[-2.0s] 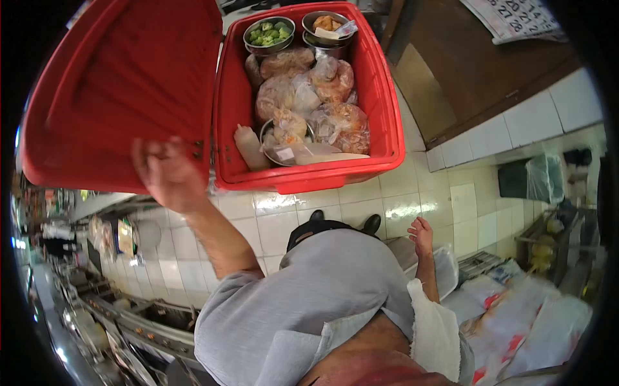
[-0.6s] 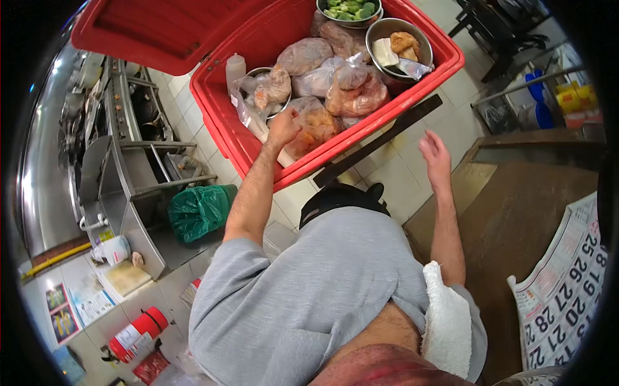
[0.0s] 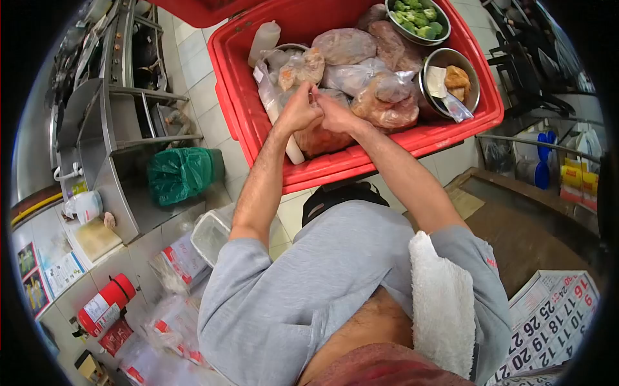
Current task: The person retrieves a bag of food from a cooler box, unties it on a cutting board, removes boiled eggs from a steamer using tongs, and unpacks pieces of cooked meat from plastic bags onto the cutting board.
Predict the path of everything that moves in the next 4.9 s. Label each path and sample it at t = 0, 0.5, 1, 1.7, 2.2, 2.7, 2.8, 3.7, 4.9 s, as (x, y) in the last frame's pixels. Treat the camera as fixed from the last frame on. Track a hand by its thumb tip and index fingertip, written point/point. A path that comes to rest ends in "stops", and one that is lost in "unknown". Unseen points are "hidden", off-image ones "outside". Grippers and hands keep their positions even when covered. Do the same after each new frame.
large clear bag of golden-brown cooked meat: (322, 130) (323, 124) (321, 122) (315, 114) (323, 104) (427, 148) (435, 169) (448, 172) (448, 171)
left hand: (318, 107)/(312, 93) (300, 91)/(296, 91) (291, 81)/(286, 82) (286, 78)/(286, 84) (283, 81)/(280, 88) (289, 85)/(283, 87) (292, 87)/(285, 89) (388, 84)/(379, 55) (300, 51)/(288, 29)
right hand: (311, 122)/(310, 98) (327, 110)/(327, 110) (335, 121)/(337, 123) (333, 102)/(346, 102) (353, 87)/(380, 82) (526, 195)/(541, 208) (525, 211)/(537, 225) (522, 202)/(527, 212) (517, 199)/(520, 203)

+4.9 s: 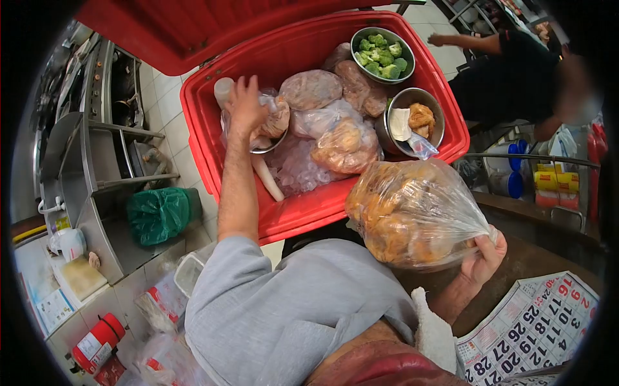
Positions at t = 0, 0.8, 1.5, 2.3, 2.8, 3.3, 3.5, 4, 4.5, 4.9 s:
large clear bag of golden-brown cooked meat: (413, 213) (410, 207) (393, 219) (376, 217) (381, 228) (387, 231) (408, 241) (469, 247) (466, 223) (466, 203)
small clear bag of orange-pink meat: (345, 146) (345, 146) (345, 146) (357, 151) (303, 176) (312, 169) (315, 168) (300, 157) stops
stacked steel bowls of broccoli and sliced carrots: (382, 55) (382, 55) (382, 55) (382, 55) (382, 55) (382, 55) (382, 55) (382, 55) (382, 56) (366, 42)
left hand: (268, 103)/(256, 80) (315, 95)/(316, 80) (322, 100)/(312, 90) (355, 150)/(363, 130) (303, 178)/(302, 170) (306, 172)/(303, 161) (325, 158)/(317, 150) (337, 146)/(331, 138) (383, 84)/(381, 81) (357, 69)/(357, 68)
right hand: (480, 236)/(482, 240) (478, 226)/(479, 230) (446, 246)/(448, 245) (419, 248)/(426, 245) (422, 267)/(426, 265) (435, 263)/(440, 257) (452, 268)/(455, 266) (498, 258)/(501, 267) (486, 233)/(489, 234) (479, 213)/(478, 214)

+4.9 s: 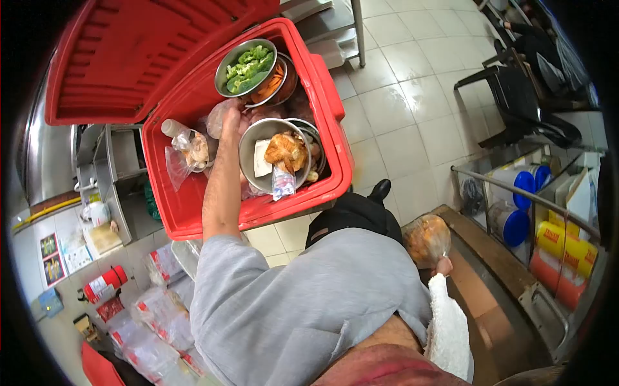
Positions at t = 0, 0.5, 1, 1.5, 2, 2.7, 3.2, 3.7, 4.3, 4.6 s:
large clear bag of golden-brown cooked meat: (427, 240) (452, 209) (447, 166) (449, 138) (480, 71) hidden outside stops
stacked steel bowls of broccoli and sliced carrots: (247, 69) (215, 90) (232, 77) (258, 71) (263, 56) stops
left hand: (242, 100)/(248, 96) (214, 124)/(213, 118) (229, 111)/(228, 106) (243, 105)/(241, 101) (206, 57)/(200, 61) unknown
right hand: (441, 256)/(439, 258) (470, 225)/(470, 225) (473, 177)/(474, 177) (474, 143)/(475, 145) (495, 71)/(498, 74) unknown

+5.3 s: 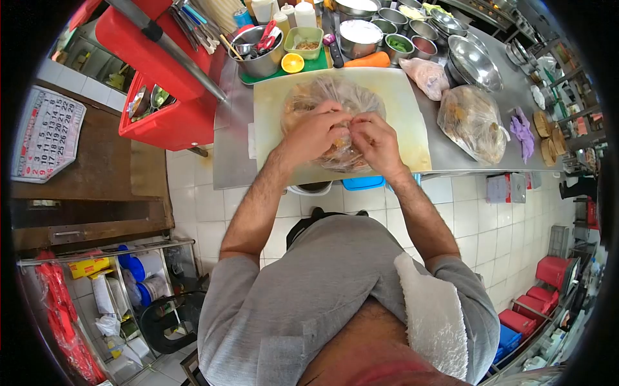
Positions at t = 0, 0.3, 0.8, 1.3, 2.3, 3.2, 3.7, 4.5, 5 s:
left hand: (342, 127)/(347, 120) (340, 123)/(336, 121) (330, 131)/(324, 128) (331, 130)/(327, 124) (357, 123)/(357, 119) (358, 112)/(359, 107) (347, 119)/(346, 111) (343, 116)/(339, 112) (337, 104)/(333, 100)
right hand: (353, 134)/(355, 129) (352, 133)/(354, 125) (342, 129)/(346, 127) (323, 112)/(324, 107) (373, 94)/(362, 104) (376, 81)/(366, 92) (362, 78)/(357, 88) (355, 75)/(350, 86) (357, 91)/(362, 78)

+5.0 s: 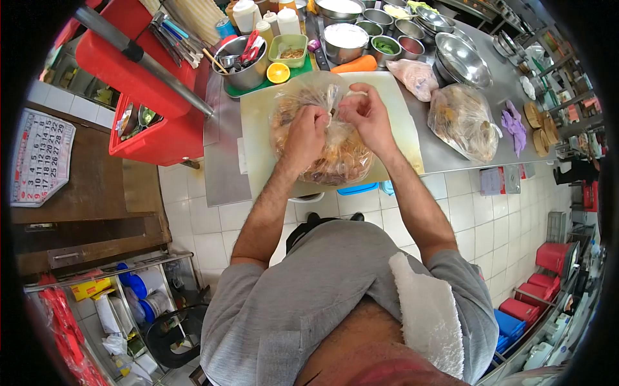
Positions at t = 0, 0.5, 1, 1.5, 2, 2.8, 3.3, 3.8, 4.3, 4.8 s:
large clear bag of golden-brown cooked meat: (324, 133) (324, 135) (319, 133) (322, 136) (338, 140) (322, 137) stops
left hand: (325, 117)/(321, 114) (326, 122)/(322, 110) (334, 124)/(329, 116) (333, 129)/(330, 125) (335, 133)/(326, 134) (337, 136)/(334, 130) (335, 140)/(333, 134) (336, 141)/(336, 135) (336, 147)/(336, 140) (339, 142)/(338, 135)
right hand: (345, 103)/(349, 89) (334, 121)/(331, 99) (337, 114)/(345, 101) (344, 118)/(347, 98) (337, 125)/(346, 109) (348, 127)/(351, 107) (339, 130)/(344, 111) (349, 126)/(342, 109) (346, 137)/(337, 113) (351, 129)/(364, 113)

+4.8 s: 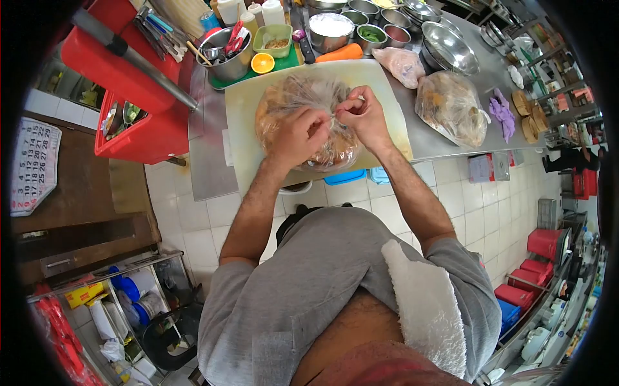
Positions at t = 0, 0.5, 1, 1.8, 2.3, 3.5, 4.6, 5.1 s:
large clear bag of golden-brown cooked meat: (309, 123) (310, 121) (310, 122) (313, 123) (314, 125) (310, 124) (327, 130) (325, 130)
left hand: (326, 127)/(325, 119) (328, 122)/(329, 112) (327, 126)/(325, 117) (323, 122)/(322, 113) (320, 115)/(318, 107) (315, 118)/(315, 115) (319, 109)/(319, 105) (302, 107)/(305, 98)
right hand: (338, 113)/(350, 97) (333, 110)/(344, 97) (333, 111)/(344, 99) (327, 114)/(337, 100) (326, 106)/(336, 96) (323, 112)/(329, 92) (329, 107)/(344, 94) (328, 104)/(339, 83)

